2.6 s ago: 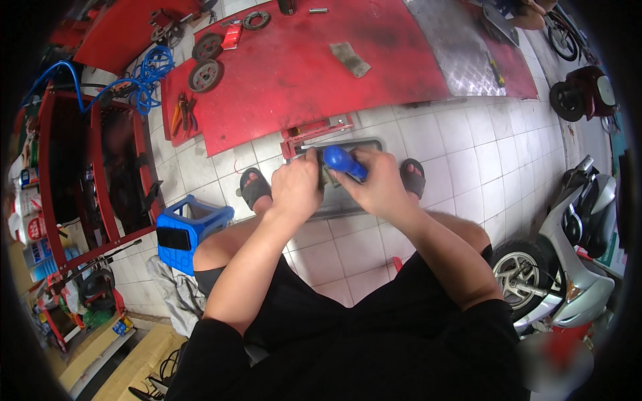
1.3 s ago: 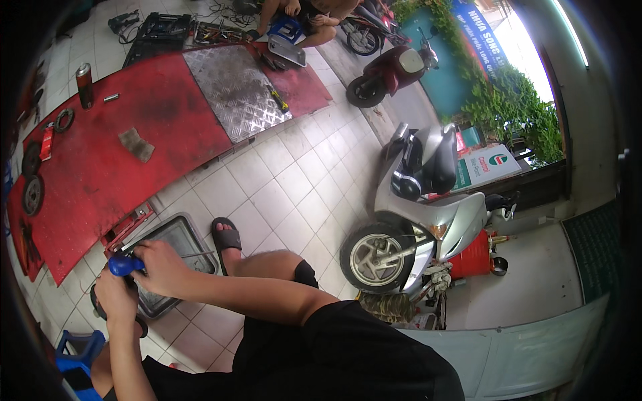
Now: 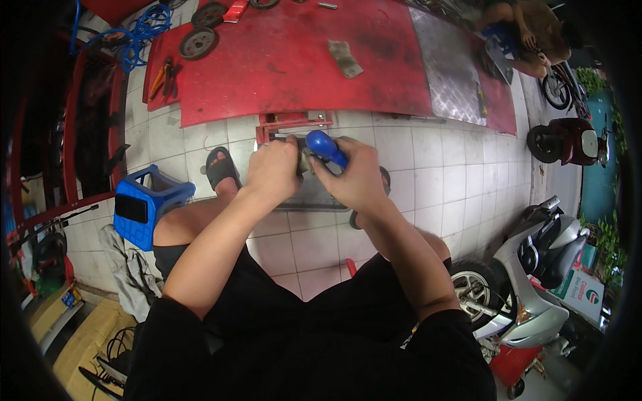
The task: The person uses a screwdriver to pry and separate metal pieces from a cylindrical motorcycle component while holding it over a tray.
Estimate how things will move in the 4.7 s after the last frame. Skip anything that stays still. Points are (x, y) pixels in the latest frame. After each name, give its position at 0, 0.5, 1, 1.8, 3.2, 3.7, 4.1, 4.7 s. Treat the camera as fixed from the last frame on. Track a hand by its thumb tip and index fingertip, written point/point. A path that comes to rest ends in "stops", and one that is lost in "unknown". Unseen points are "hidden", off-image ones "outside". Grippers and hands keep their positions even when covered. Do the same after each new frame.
blue-handled screwdriver: (336, 156) (321, 161) (320, 163) (315, 159) stops
cylindrical metal starter motor: (300, 160) (303, 169) (307, 174) (305, 171) (299, 168) stops
left hand: (288, 175)/(287, 152) (294, 166)/(293, 156) (293, 168)/(293, 156) (298, 169)/(298, 158) (289, 173)/(288, 161) stops

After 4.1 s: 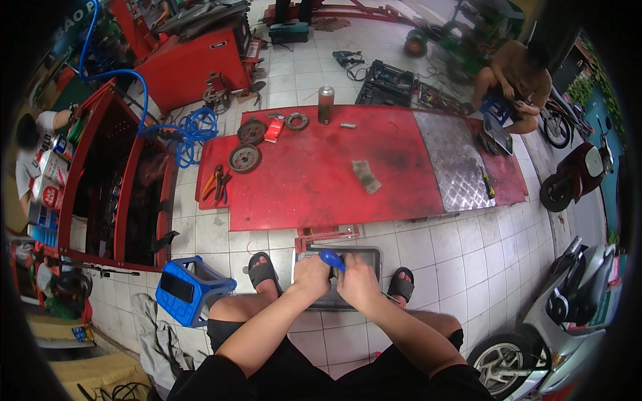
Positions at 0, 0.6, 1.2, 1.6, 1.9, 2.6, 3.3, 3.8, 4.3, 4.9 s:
blue-handled screwdriver: (339, 265) (342, 264) (344, 268) (370, 244) (434, 227) (414, 243) (409, 244) (408, 234) (409, 234) (409, 247)
left hand: (322, 278)/(324, 272) (324, 278)/(324, 271) (326, 278)/(326, 268) (322, 277)/(321, 261) (325, 278)/(321, 263) (331, 281)/(325, 268) stops
right hand: (342, 271)/(346, 262) (342, 269)/(349, 260) (341, 272)/(347, 264) (357, 244)/(363, 238) (437, 225)/(428, 207) (401, 249)/(403, 229) (384, 253)/(391, 231) (362, 252)/(370, 227) (364, 255)/(369, 221) (349, 269)/(361, 221)

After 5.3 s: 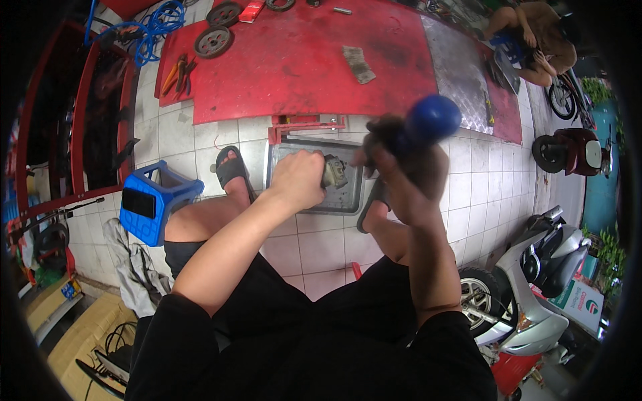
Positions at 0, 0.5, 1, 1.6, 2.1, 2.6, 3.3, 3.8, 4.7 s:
blue-handled screwdriver: (406, 140) (457, 190) (453, 181) (447, 204) (439, 163) (459, 182) (368, 168) (366, 171) (360, 168)
cylindrical metal starter motor: (330, 172) (326, 175) (325, 173) (328, 182) (351, 194) (335, 173) (335, 169) (336, 174) (330, 165)
left hand: (316, 189)/(314, 170) (307, 188)/(308, 173) (308, 188)/(308, 173) (308, 189)/(311, 178) (334, 208)/(335, 187) (310, 178)/(317, 156) (327, 188)/(325, 160) (338, 195)/(340, 161) (328, 182)/(319, 148)
right hand: (372, 153)/(374, 125) (535, 261)/(480, 186) (537, 238)/(473, 182) (503, 228)/(456, 208) (488, 166)/(444, 159) (536, 207)/(484, 181) (352, 198)/(344, 138) (351, 194)/(339, 152) (336, 192)/(329, 146)

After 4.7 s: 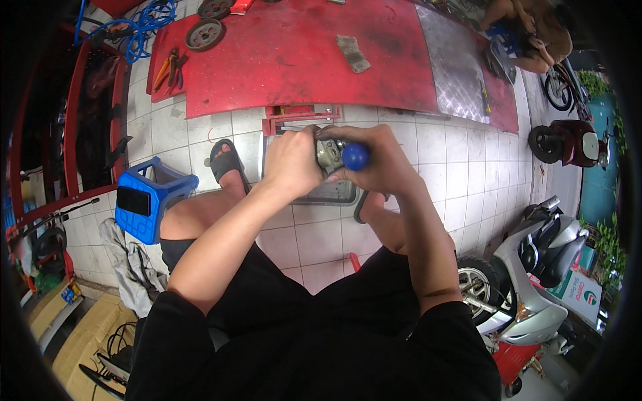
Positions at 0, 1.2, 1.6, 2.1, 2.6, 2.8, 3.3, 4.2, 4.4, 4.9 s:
blue-handled screwdriver: (356, 156) (464, 148) (463, 172) (451, 171) (449, 175) (437, 190) (429, 158) (440, 201) (441, 214) (439, 200)
cylindrical metal starter motor: (326, 154) (326, 156) (326, 158) (324, 158) (326, 160) (331, 163) (329, 168) (333, 172) stops
left hand: (324, 172)/(314, 138) (308, 170)/(307, 146) (305, 171)/(306, 151) (301, 168)/(305, 156) (303, 168)/(307, 157) (307, 173)/(309, 157) (305, 175)/(310, 165) (310, 181)/(313, 166) stops
right hand: (333, 182)/(324, 135) (517, 177)/(485, 136) (537, 248)/(496, 177) (526, 246)/(484, 181) (521, 249)/(479, 187) (497, 228)/(452, 193) (540, 210)/(435, 146) (524, 242)/(463, 237) (521, 272)/(455, 265) (524, 245)/(461, 241)

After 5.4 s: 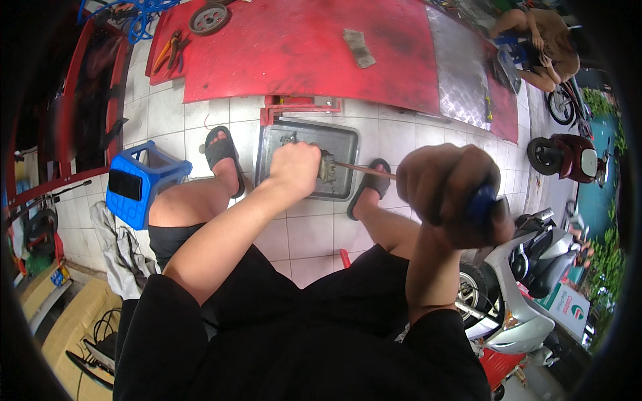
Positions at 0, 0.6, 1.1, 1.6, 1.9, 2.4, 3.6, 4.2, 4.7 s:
blue-handled screwdriver: (431, 186) (360, 138) (334, 182) (336, 176) (359, 140) (402, 137) (363, 126) (366, 132) (350, 133)
cylindrical metal starter motor: (324, 167) (293, 115) (286, 117) (299, 132) (315, 125) (322, 130) (322, 144) (325, 135) (322, 137)
left hand: (304, 175)/(307, 164) (319, 126)/(311, 118) (312, 132)/(304, 124) (323, 138)/(318, 132) (333, 151)/(329, 119) (334, 157)/(332, 118) (310, 97)/(336, 123) (305, 106)/(325, 107) (298, 103)/(324, 105)
right hand: (520, 225)/(470, 212) (367, 105)/(365, 112) (326, 192)/(332, 194) (328, 183)/(336, 185) (343, 146)/(349, 146) (360, 143)/(365, 133) (328, 138)/(340, 131) (331, 135)/(341, 126) (332, 132)/(345, 123)

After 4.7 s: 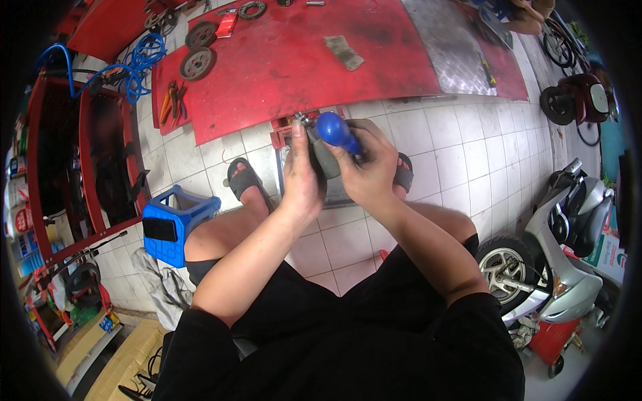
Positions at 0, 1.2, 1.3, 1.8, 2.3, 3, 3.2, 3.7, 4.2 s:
blue-handled screwdriver: (346, 140) (341, 141) (336, 141) (340, 142) (326, 151) (318, 143) (317, 144) (317, 136) (316, 131)
cylindrical metal starter motor: (321, 150) (318, 152) (314, 153) (317, 155) (314, 169) (306, 160) (306, 161) (300, 157) (299, 152)
right hand: (329, 144)/(339, 131) (326, 151)/(335, 132) (326, 152)/(334, 131) (331, 152)/(335, 132) (331, 155)/(329, 127) (322, 149)/(323, 120) (323, 148)/(324, 119) (318, 145)/(321, 117) (315, 145)/(321, 115)

